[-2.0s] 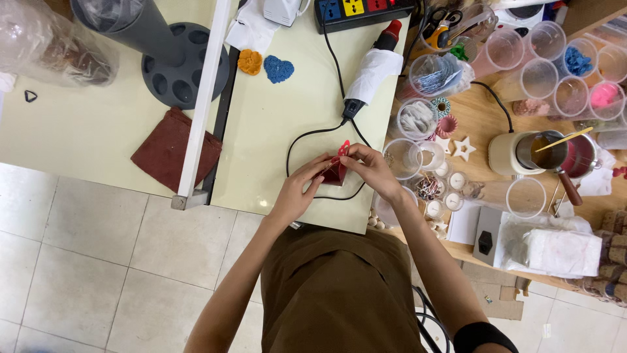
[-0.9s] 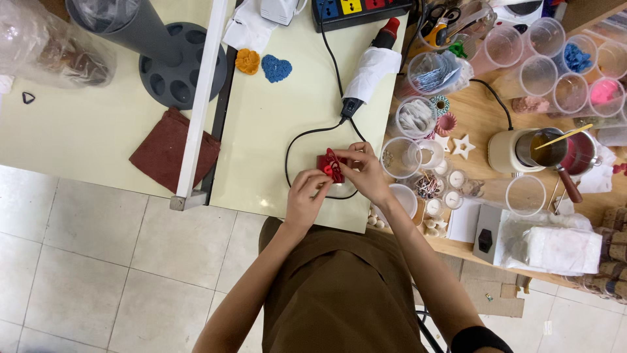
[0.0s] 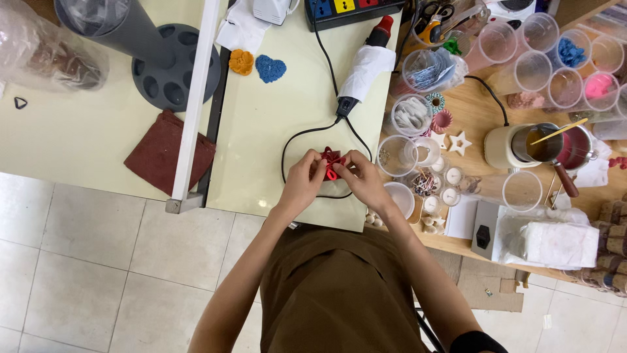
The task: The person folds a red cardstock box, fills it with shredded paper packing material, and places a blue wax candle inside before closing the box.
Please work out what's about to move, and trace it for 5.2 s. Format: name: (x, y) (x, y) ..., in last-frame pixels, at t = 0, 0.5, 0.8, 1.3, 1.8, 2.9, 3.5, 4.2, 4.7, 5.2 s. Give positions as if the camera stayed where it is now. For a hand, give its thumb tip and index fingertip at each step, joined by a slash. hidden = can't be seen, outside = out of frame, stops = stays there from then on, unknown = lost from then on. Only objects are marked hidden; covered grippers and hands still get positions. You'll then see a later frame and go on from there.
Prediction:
left hand: (326, 161)/(319, 167) (327, 156)/(317, 164) (328, 158)/(319, 164) (326, 159)/(318, 166) (326, 158)/(320, 164) (324, 169)/(310, 162) (329, 186)/(324, 152) (324, 191)/(318, 152) (322, 209)/(303, 176) (470, 250)/(480, 237)
right hand: (336, 167)/(341, 169) (334, 169)/(339, 166) (336, 169)/(339, 167) (337, 168)/(340, 169) (334, 167)/(339, 166) (330, 160)/(339, 156) (342, 186)/(343, 149) (340, 192)/(344, 159) (357, 194)/(371, 158) (533, 223)/(530, 212)

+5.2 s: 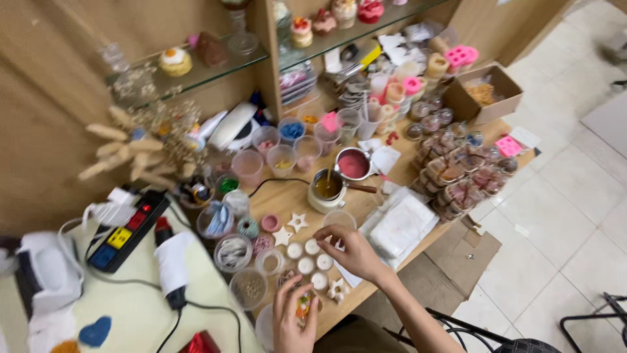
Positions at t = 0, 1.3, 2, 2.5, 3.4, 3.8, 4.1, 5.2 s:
red cardstock box with white inside: hidden (394, 39) (395, 38) (456, 23) (419, 149) (421, 150) (418, 160) (417, 156)
left hand: (314, 296)/(309, 281) (385, 204)/(388, 195) (406, 180)/(401, 170) (424, 151)/(390, 146) (418, 159)/(362, 140) (404, 155)/(359, 151) (428, 169)/(385, 150) (448, 178)/(396, 134)
right hand: (323, 241)/(319, 233) (385, 63)/(393, 56) (397, 29)/(400, 34) (474, 47)/(475, 43) (503, 130)/(469, 120) (487, 145)/(465, 105) (437, 140)/(439, 106) (434, 148)/(412, 134)

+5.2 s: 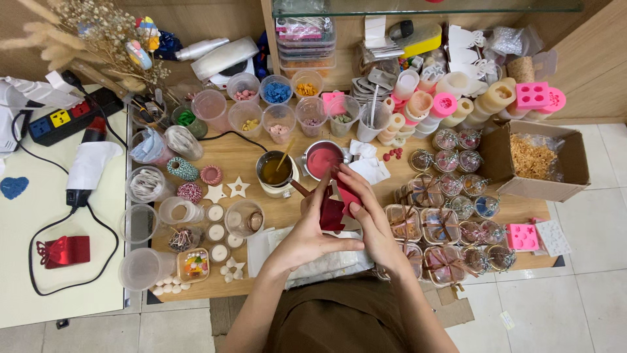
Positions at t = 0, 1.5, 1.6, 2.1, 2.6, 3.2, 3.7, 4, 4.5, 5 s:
red cardstock box with white inside: (338, 204) (338, 193) (336, 190) (342, 196) (341, 197) (342, 196) (344, 195) (344, 193) (338, 198) (342, 219)
left hand: (360, 247)/(328, 168) (355, 227)/(325, 166) (358, 231)/(326, 165) (363, 235)/(335, 171) (361, 232)/(330, 172) (362, 227)/(325, 172) (362, 228)/(333, 173) (362, 227)/(337, 173) (357, 229)/(308, 169) (344, 248)/(324, 199)
right hand: (352, 206)/(340, 176) (351, 200)/(348, 187) (352, 200)/(358, 191) (363, 211)/(368, 178) (361, 219)/(362, 187) (367, 219)/(366, 193) (367, 220)/(366, 196) (367, 214)/(370, 189) (358, 225)/(365, 189) (363, 224)/(363, 181)

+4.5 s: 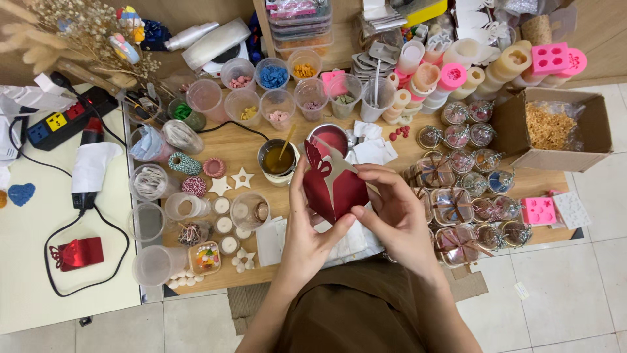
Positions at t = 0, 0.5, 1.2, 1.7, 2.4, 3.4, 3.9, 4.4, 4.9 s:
red cardstock box with white inside: (333, 186) (339, 207) (327, 208) (324, 218) (317, 237) (324, 234) (331, 227) (364, 249) (364, 249)
left hand: (354, 217)/(301, 157) (343, 236)/(322, 186) (300, 203)/(334, 207) (301, 212)/(334, 216) (299, 228)/(326, 233) (331, 257)/(317, 218) (331, 245)/(318, 203) (396, 248)/(374, 207) (582, 218)/(565, 174)
right hand: (356, 213)/(362, 175) (362, 211)/(361, 166) (351, 216)/(347, 198) (346, 222)/(329, 209) (329, 252)/(325, 237) (373, 235)/(361, 223) (425, 221)/(422, 204) (575, 138)/(577, 122) (517, 127)/(516, 111)

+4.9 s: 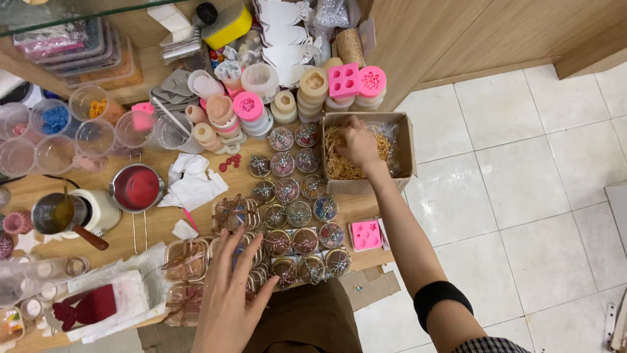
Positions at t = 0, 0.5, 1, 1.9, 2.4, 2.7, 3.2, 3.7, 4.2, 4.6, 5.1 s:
red cardstock box with white inside: (90, 306) (90, 306) (90, 306) (90, 306) (90, 306) (90, 306) (90, 306) (90, 306) (90, 306) (84, 279) (98, 276)
clump of tan shredded paper: (349, 145) (381, 125) (342, 173) (306, 213) (340, 189) (365, 164) (345, 168) (287, 199) (159, 243) (116, 252) (95, 263)
left hand: (274, 279)/(256, 235) (311, 243)/(300, 208) (329, 173)/(337, 163) (294, 194)/(306, 194) (333, 166)/(344, 163) (351, 144)/(360, 137) (332, 169)/(334, 154) (274, 190)/(269, 162) (74, 293)/(44, 263) (103, 301)/(85, 259) (109, 291)/(102, 264)
right hand: (339, 149)/(337, 133) (382, 125)/(381, 106) (355, 174)/(350, 153) (346, 150)/(350, 145) (402, 123)/(402, 124) (362, 162)/(362, 147) (345, 161)/(339, 143) (292, 211)/(280, 185) (160, 255)/(159, 236) (116, 258)/(120, 248) (96, 272)/(96, 258)

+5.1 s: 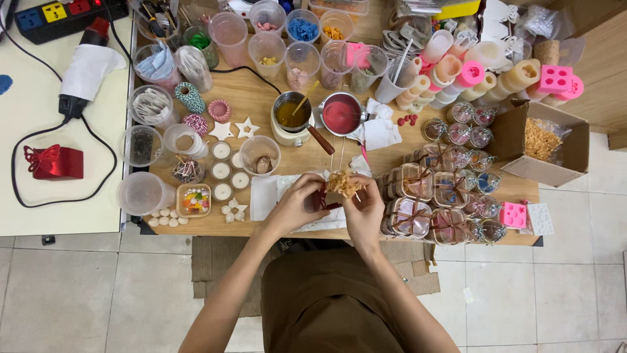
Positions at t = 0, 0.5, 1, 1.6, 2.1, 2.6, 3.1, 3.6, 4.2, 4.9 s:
clump of tan shredded paper: (344, 184) (335, 190) (336, 192) (331, 191) (331, 192) (330, 193) (329, 194) (329, 194) hidden hidden
right hand: (341, 193)/(349, 180) (337, 198)/(335, 184) (326, 211)/(335, 183) (340, 195)/(338, 187) (359, 216)/(344, 195) (358, 207)/(332, 193) (347, 201)/(344, 197) (341, 191)/(343, 188) (351, 205)/(345, 200) (352, 219)/(341, 209)

